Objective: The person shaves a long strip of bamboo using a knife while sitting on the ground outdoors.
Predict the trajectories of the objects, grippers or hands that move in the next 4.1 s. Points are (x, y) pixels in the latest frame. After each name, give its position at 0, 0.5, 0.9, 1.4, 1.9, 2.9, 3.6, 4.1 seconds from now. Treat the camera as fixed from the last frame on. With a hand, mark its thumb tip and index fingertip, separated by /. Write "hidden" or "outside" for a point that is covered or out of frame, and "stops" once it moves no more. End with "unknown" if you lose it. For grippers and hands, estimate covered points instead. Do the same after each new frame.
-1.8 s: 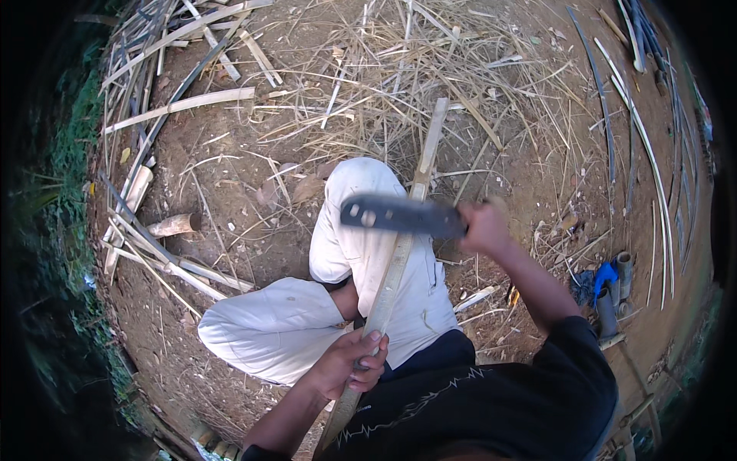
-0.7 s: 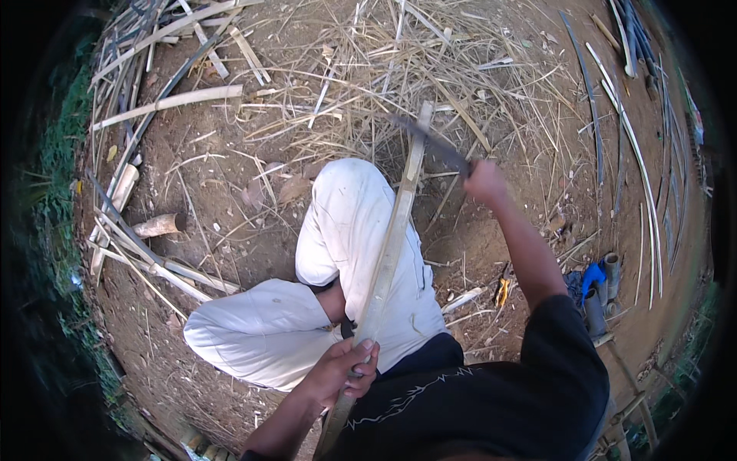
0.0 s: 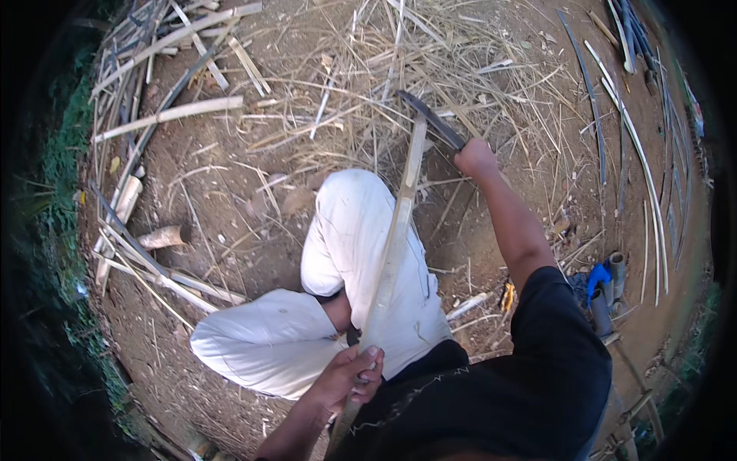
large knife with holes in the blade: (441, 127) (450, 135) (444, 132) (434, 123) (441, 130) (480, 143) (428, 191) (417, 178)
long bamboo strip: (385, 282) (384, 281) (381, 293) (380, 295) (380, 298) (376, 302) (372, 286) (371, 280)
left hand: (375, 347)/(379, 361) (373, 347)/(379, 360) (375, 351)/(378, 361) (376, 353)/(377, 361) (367, 370)/(368, 376) (343, 364)/(311, 337) (379, 285)/(375, 304) (376, 277)/(373, 299)
right hand: (460, 156)/(469, 157) (455, 165)/(466, 166) (461, 161)/(470, 160) (456, 150)/(465, 148) (460, 159)/(468, 159) (438, 171)/(455, 175) (459, 218)/(468, 213) (449, 195)/(459, 190)

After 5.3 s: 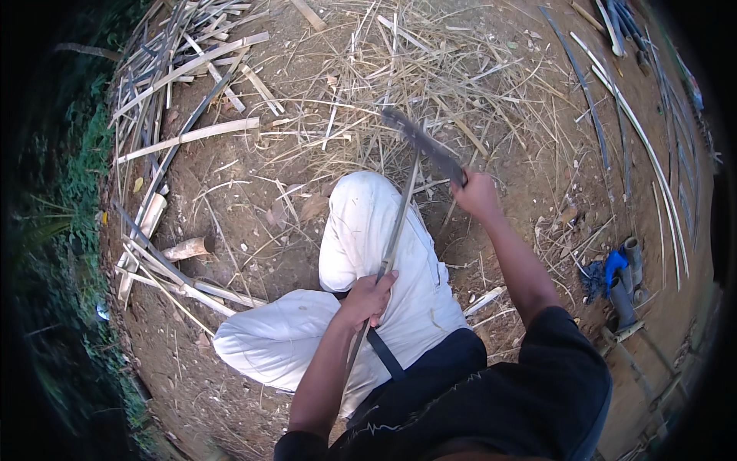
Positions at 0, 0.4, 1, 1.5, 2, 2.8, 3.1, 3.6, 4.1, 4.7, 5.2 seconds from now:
large knife with holes in the blade: (435, 153) (448, 122) (448, 176) (403, 222) (392, 262) (413, 229) (408, 210) (421, 194) (410, 224) (405, 188) (391, 267)
long bamboo strip: (382, 277) (381, 275) (276, 256) (386, 266) (376, 290) (405, 268) (404, 266) (406, 271) (396, 291) (384, 311) (377, 297)
left hand: (397, 272)/(385, 298) (388, 276)/(382, 304) (259, 276)/(311, 303) (396, 261)/(399, 273) (380, 296)/(384, 309) (410, 288)/(404, 299) (409, 291)/(404, 303) (409, 311)/(404, 322) (394, 341)/(387, 348) (383, 362)/(376, 368) (380, 327)/(384, 341)
right hand: (454, 190)/(463, 185) (459, 154)/(470, 157) (448, 202)/(457, 205) (447, 246)/(454, 234) (438, 274)/(441, 258) (454, 256)/(462, 240) (450, 251)/(457, 236) (458, 226)/(464, 209) (452, 224)/(457, 210) (452, 187)/(459, 177) (439, 274)/(443, 257)

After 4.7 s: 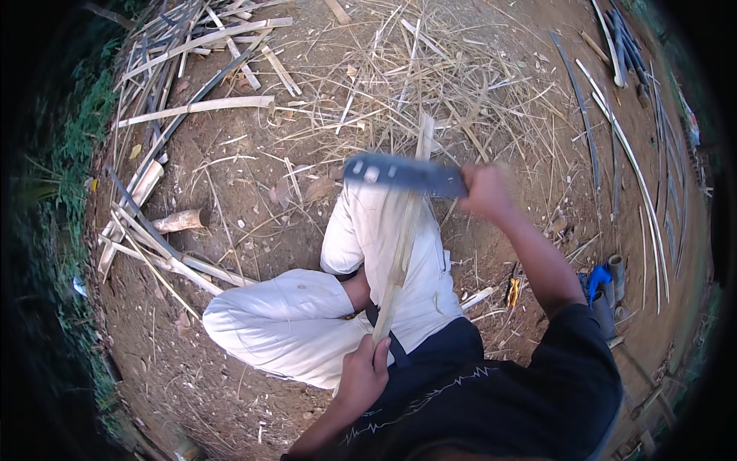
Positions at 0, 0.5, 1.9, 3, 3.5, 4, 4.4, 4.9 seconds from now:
large knife with holes in the blade: (420, 176) (401, 249) (415, 181) (447, 179) (411, 196) (406, 183) (421, 160) (459, 159)
long bamboo strip: (393, 290) (388, 275) (394, 267) (369, 261) (393, 274) (389, 287) (386, 297) (351, 284)
left hand: (388, 343)/(380, 349) (390, 305)/(391, 321) (391, 318)/(394, 337) (361, 324)/(368, 339) (382, 347)/(386, 363) (380, 353)/(384, 367) (375, 369)/(379, 384) (352, 357)/(359, 371)
right hand: (465, 180)/(472, 173) (447, 261)/(453, 243) (455, 215)/(464, 201) (457, 214)/(465, 212) (459, 211)/(466, 194) (453, 199)/(459, 187) (461, 183)/(468, 171) (470, 175)/(480, 178)

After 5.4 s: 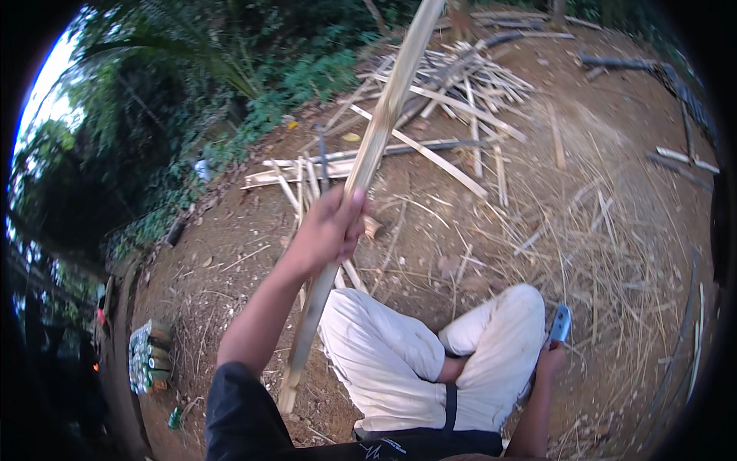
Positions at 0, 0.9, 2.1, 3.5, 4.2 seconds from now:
large knife with holes in the blade: (557, 335) (546, 359) (553, 354) (487, 376) (529, 341)
long bamboo strip: (359, 179) (354, 206) (502, 345) (504, 360) (491, 369)
left hand: (361, 189)/(364, 213) (284, 253)/(227, 214) (470, 359)/(458, 389) (473, 388)/(459, 400) (460, 395)/(441, 408)
right hand: (547, 342)/(551, 341) (517, 282)/(531, 285) (535, 383)/(552, 377) (511, 402)/(506, 376) (540, 379)/(542, 349)

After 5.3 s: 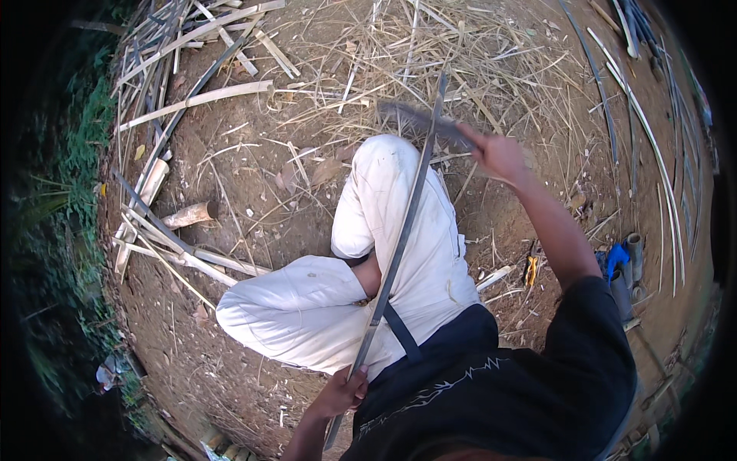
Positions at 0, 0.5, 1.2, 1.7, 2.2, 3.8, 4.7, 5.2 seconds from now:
large knife with holes in the blade: (441, 127) (459, 100) (404, 285) (417, 257) (431, 183) (471, 115) (431, 178) (414, 166)
long bamboo strip: (395, 263) (392, 267) (406, 251) (403, 258) (404, 269) (395, 261) (393, 268) (391, 268)
left hand: (365, 365)/(359, 389) (367, 369)/(364, 390) (390, 343)/(370, 347) (384, 354)/(372, 360) (382, 372)/(371, 375) (359, 361)/(372, 373) (361, 342)/(374, 369) (355, 370)/(368, 391)
right hand: (476, 151)/(459, 121) (480, 127)/(474, 99) (453, 290)/(423, 267) (464, 252)/(435, 238) (476, 198)/(455, 173) (481, 144)/(479, 125) (463, 214)/(451, 180) (458, 176)/(440, 149)

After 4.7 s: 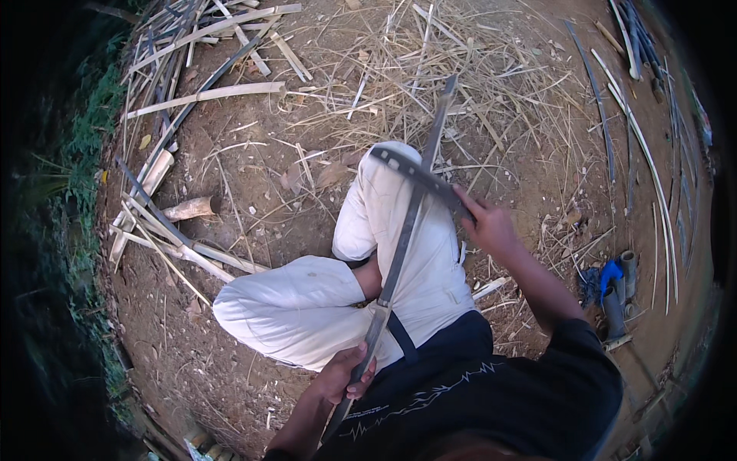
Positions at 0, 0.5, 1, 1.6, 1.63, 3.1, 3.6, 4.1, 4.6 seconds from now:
large knife with holes in the blade: (435, 187) (420, 174) (462, 108) (472, 115) (474, 118) (414, 210) (425, 154) (433, 137) (433, 142)
left hand: (360, 341)/(371, 370) (352, 369)/(363, 391) (350, 379)/(359, 399) (341, 383)/(355, 401) (342, 380)/(356, 400) (368, 355)/(365, 391) (366, 363)/(366, 397) (359, 367)/(361, 400) (357, 374)/(358, 405)
right hand: (465, 223)/(455, 189) (461, 186)/(446, 160) (471, 138)/(470, 114) (478, 136)/(481, 118) (478, 140)/(481, 122) (459, 207)/(438, 180) (462, 180)/(447, 151) (465, 171)/(447, 141) (466, 159)/(445, 130)

